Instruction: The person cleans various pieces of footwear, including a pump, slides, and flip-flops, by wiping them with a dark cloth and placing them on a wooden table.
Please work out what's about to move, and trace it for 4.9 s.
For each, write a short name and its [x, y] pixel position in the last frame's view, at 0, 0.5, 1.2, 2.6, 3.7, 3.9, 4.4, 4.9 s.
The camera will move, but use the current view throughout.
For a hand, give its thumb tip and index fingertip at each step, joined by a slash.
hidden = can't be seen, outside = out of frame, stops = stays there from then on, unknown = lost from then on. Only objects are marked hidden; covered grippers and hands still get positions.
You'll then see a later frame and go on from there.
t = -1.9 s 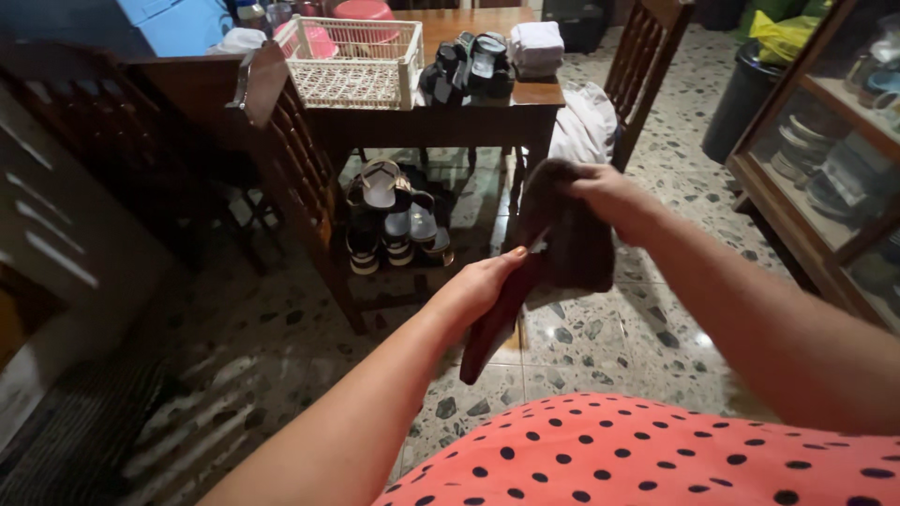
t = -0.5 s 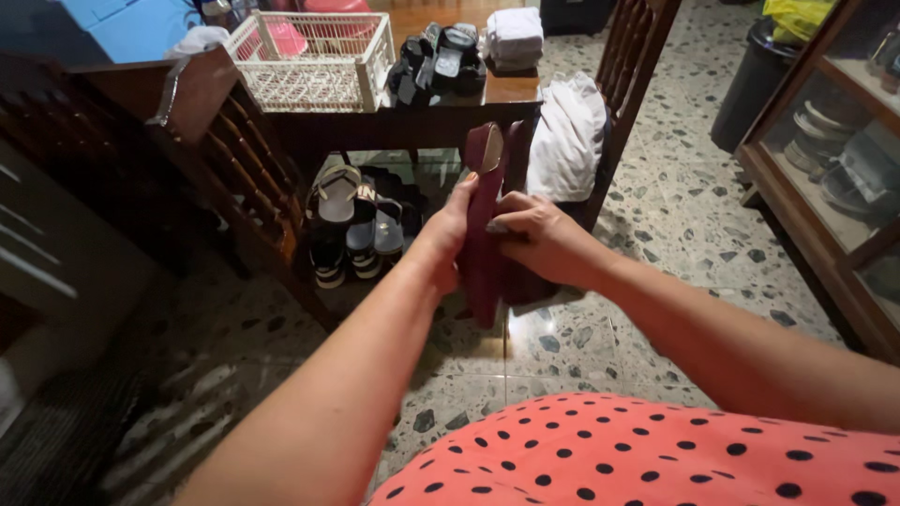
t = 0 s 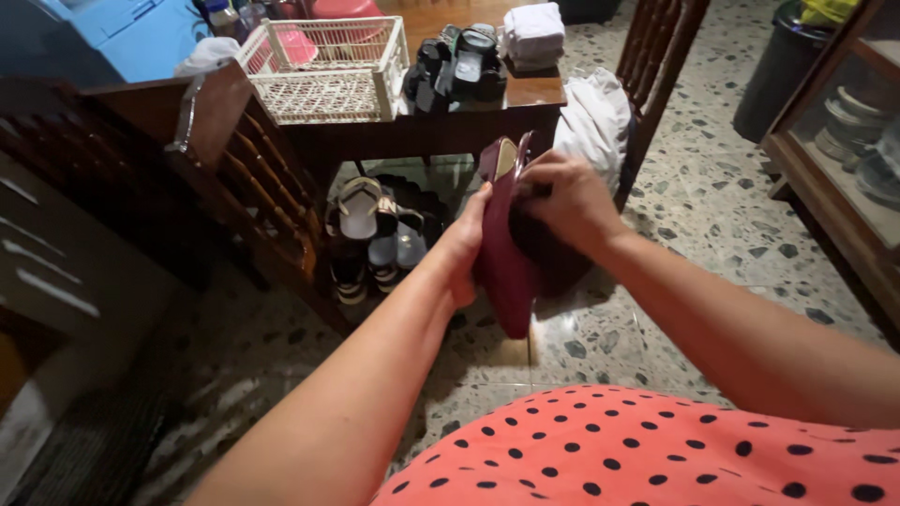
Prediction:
maroon pointed pump: [506, 239] [486, 228] [438, 292] [427, 196] [447, 197] [464, 204] [465, 220] [477, 198]
dark brown cloth: [551, 250] [574, 164] [516, 255] [482, 180] [497, 168] [512, 161] [508, 166] [519, 155]
left hand: [486, 182]/[531, 210] [470, 174]/[512, 213] [479, 248]/[460, 279] [409, 215]/[417, 199] [436, 206]/[438, 197] [455, 207]/[457, 192] [447, 222]/[457, 206] [457, 188]/[470, 175]
right hand: [523, 205]/[518, 185] [613, 107]/[580, 101] [497, 261]/[462, 229] [470, 132]/[469, 148] [482, 146]/[482, 126] [488, 148]/[488, 121] [490, 157]/[492, 124] [522, 147]/[498, 118]

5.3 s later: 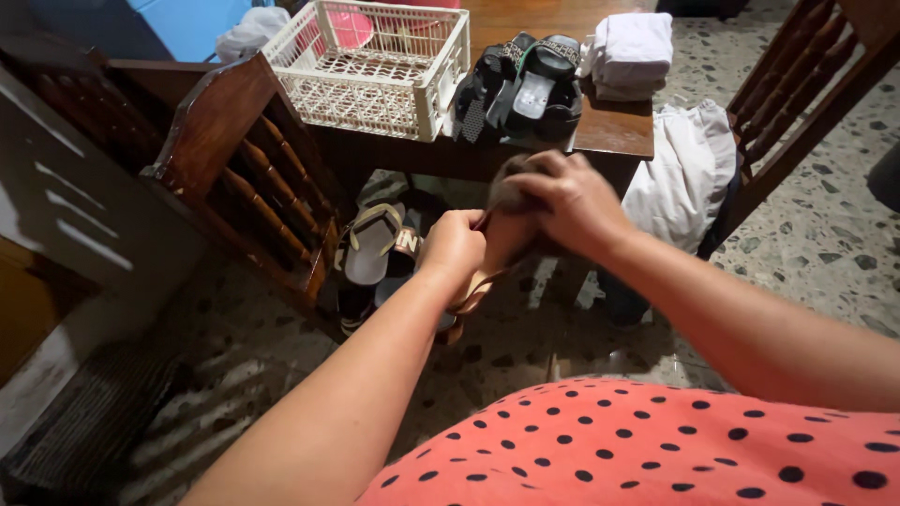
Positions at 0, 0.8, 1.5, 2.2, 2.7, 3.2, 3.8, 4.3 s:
maroon pointed pump: [499, 246] [466, 181] [484, 200] [487, 211] [468, 213] [469, 204] [480, 186] [504, 166]
dark brown cloth: [523, 204] [491, 251] [506, 225] [482, 186] [512, 240] [549, 235] [579, 283] [504, 250]
left hand: [474, 236]/[492, 223] [465, 195]/[474, 195] [478, 211]/[483, 209] [468, 212]/[477, 208] [448, 219]/[462, 217] [448, 205]/[456, 198] [456, 197]/[463, 181] [484, 188]/[488, 187]
right hand: [541, 210]/[516, 183] [528, 278]/[479, 248] [522, 230]/[497, 207] [489, 197]/[486, 181] [492, 231]/[472, 215] [526, 215]/[503, 204] [550, 271]/[541, 261] [510, 269]/[501, 256]

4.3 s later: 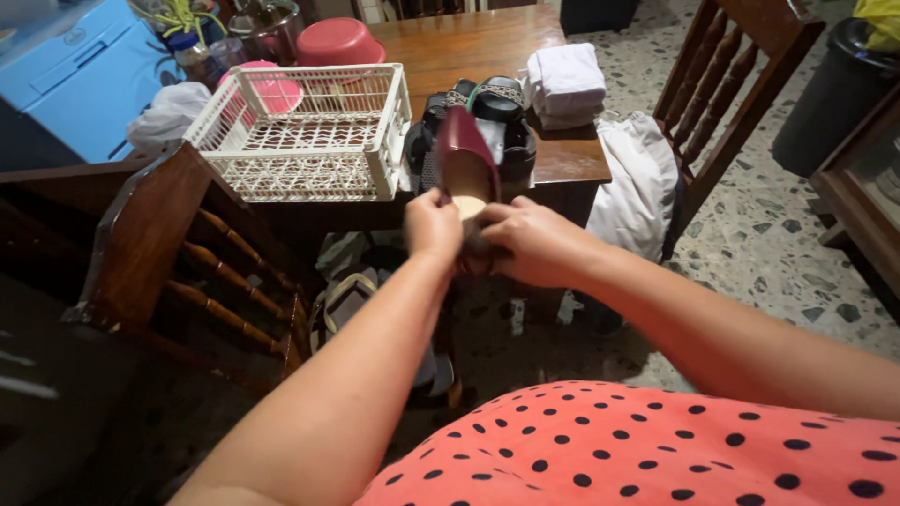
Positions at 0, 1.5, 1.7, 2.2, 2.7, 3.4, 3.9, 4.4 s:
maroon pointed pump: [467, 180] [469, 200] [467, 202] [463, 210] [456, 210] [443, 202] [438, 201] [458, 206]
dark brown cloth: [485, 253] [510, 248] [513, 221] [518, 261] [465, 236] [476, 259] [458, 257] [457, 210]
left hand: [453, 203]/[456, 202] [450, 212]/[458, 198] [455, 212]/[460, 198] [443, 222]/[451, 206] [446, 216]/[449, 205] [423, 215]/[427, 202] [423, 213]/[427, 201] [435, 214]/[437, 187]
right hand: [494, 270]/[483, 260] [501, 248]/[484, 225] [497, 210]/[486, 182] [497, 253]/[478, 231] [487, 259]/[470, 237] [479, 263]/[458, 244] [482, 265]/[452, 243] [471, 218]/[469, 200]

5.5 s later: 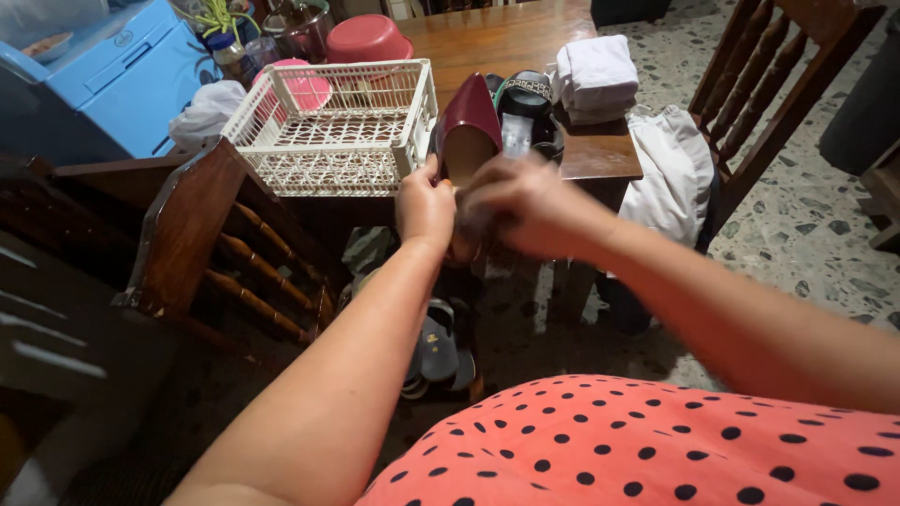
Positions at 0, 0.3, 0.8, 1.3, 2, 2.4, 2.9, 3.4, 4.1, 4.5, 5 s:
maroon pointed pump: [468, 157] [428, 176] [438, 207] [445, 173] [458, 103] [443, 113] [452, 94] [452, 94] hidden hidden hidden
dark brown cloth: [495, 236] [536, 231] [505, 240] [504, 229] [575, 90] [585, 83] [535, 59] [433, 161] outside outside hidden
left hand: [445, 174]/[435, 147] [405, 181]/[404, 160] [425, 213]/[429, 195] [425, 182]/[431, 158] [442, 105]/[445, 92] [436, 127]/[418, 108] [425, 106]/[418, 115] [342, 313]/[344, 331] outside unknown
right hand: [505, 229]/[473, 214] [537, 227]/[508, 200] [493, 229]/[468, 197] [503, 219]/[486, 186] [579, 67]/[578, 56] [586, 64]/[581, 54] [543, 23]/[533, 22] [423, 121]/[399, 145] outside outside unknown

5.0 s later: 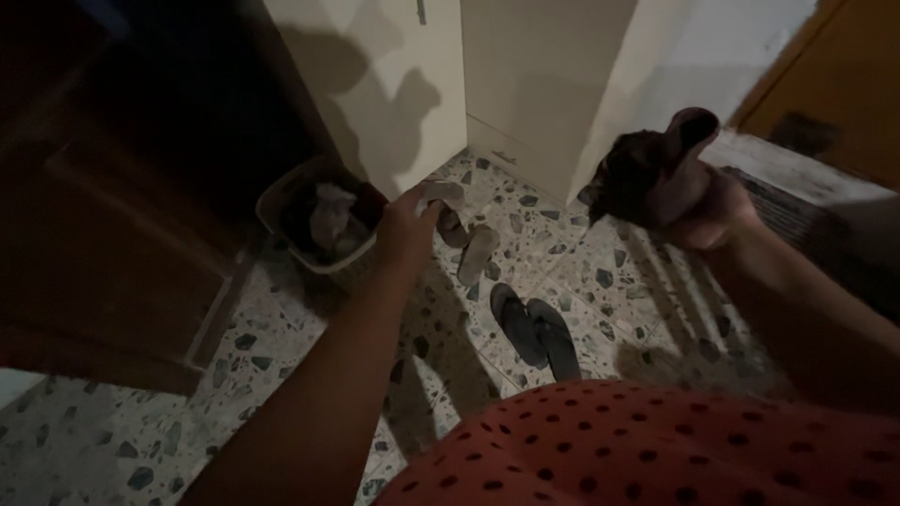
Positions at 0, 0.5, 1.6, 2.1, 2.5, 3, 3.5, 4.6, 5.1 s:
dark brown cloth: [651, 171] [652, 140] [668, 195] [643, 212] [618, 211] [602, 218] [602, 233] [643, 184] [780, 140]
dark brown leather shoe: [450, 225] [450, 225] [450, 225] [450, 225] [450, 225] [474, 215] [481, 224] [725, 126] [830, 102]
left hand: [438, 205]/[421, 189] [455, 127]/[445, 119] [538, 103]/[534, 110] [551, 151]/[545, 159] [532, 168]/[529, 173] [523, 196]/[517, 197] [513, 194]/[508, 191] [695, 95]/[675, 108] [793, 70]/[799, 87]
right hand: [703, 154]/[631, 139] [696, 125]/[666, 105] [701, 184]/[677, 184] [669, 201]/[650, 201] [638, 204]/[624, 203] [621, 214]/[609, 207] [619, 228]/[607, 225] [668, 184]/[691, 169] [762, 147]/[815, 124]

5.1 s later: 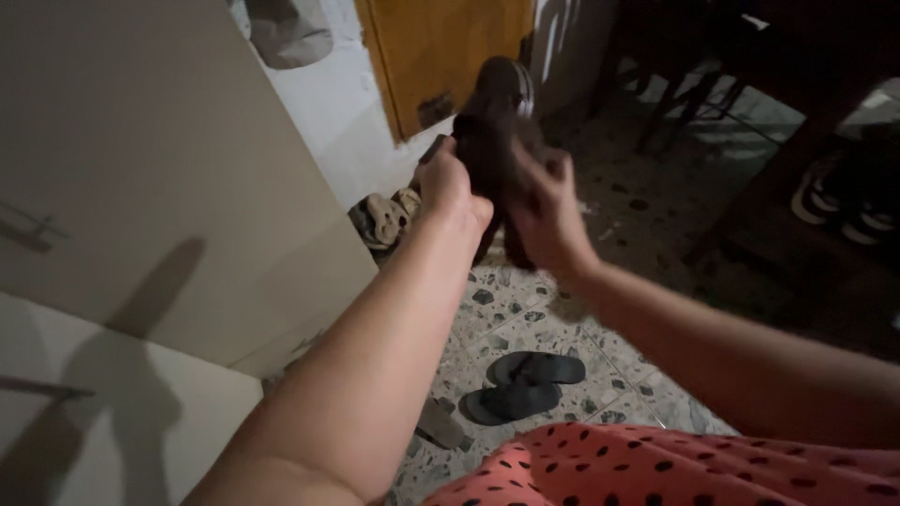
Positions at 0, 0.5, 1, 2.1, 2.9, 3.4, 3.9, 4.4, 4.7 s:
dark brown cloth: [513, 183] [558, 154] [604, 149] [800, 223] outside [844, 222] [781, 241] [825, 222] outside
dark brown leather shoe: [492, 126] [453, 195] [486, 191] [618, 204] [670, 243] [666, 237] [657, 221] [688, 189] [677, 225]
left hand: [447, 132]/[455, 131] [524, 143]/[496, 124] [577, 141]/[558, 129] [714, 151]/[695, 147] [732, 204]/[764, 175] [704, 191]/[750, 168] [702, 177]/[747, 155] [710, 158]/[763, 129] [722, 185]/[787, 160]
right hand: [511, 197]/[518, 154] [563, 180]/[564, 143] [614, 178]/[597, 126] [798, 212]/[795, 165] outside [832, 207]/[841, 165] [792, 230]/[787, 189] [802, 216]/[795, 194] outside/[899, 143]

